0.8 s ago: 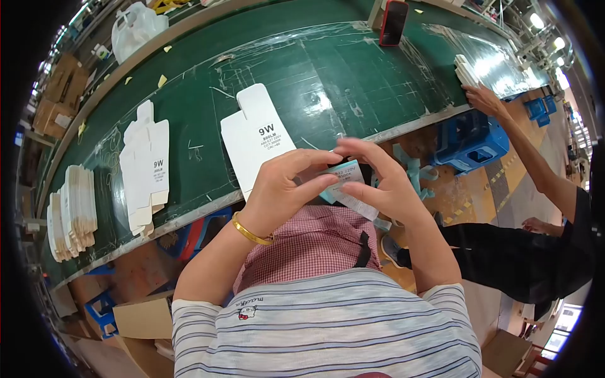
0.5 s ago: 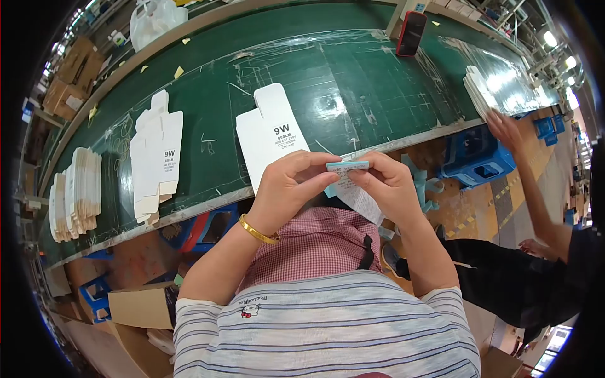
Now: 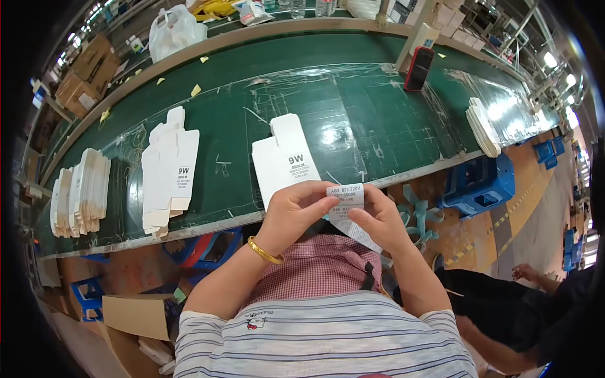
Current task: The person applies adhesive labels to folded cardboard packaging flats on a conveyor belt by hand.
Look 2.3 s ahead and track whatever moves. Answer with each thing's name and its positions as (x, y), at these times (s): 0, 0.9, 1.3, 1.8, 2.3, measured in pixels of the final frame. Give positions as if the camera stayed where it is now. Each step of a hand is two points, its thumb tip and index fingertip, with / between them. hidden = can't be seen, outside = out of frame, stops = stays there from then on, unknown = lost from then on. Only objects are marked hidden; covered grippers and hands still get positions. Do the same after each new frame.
strip of adhesive labels on blue backing: (347, 208) (513, 175) (313, 194) (308, 195) (316, 196)
left hand: (333, 201)/(335, 188) (323, 186)/(334, 178) (256, 180)/(261, 169) (278, 191)/(285, 174) (297, 190)/(298, 183)
right hand: (349, 209)/(345, 202) (477, 184)/(474, 176) (316, 187)/(311, 190) (315, 191)/(311, 194) (316, 201)/(314, 184)

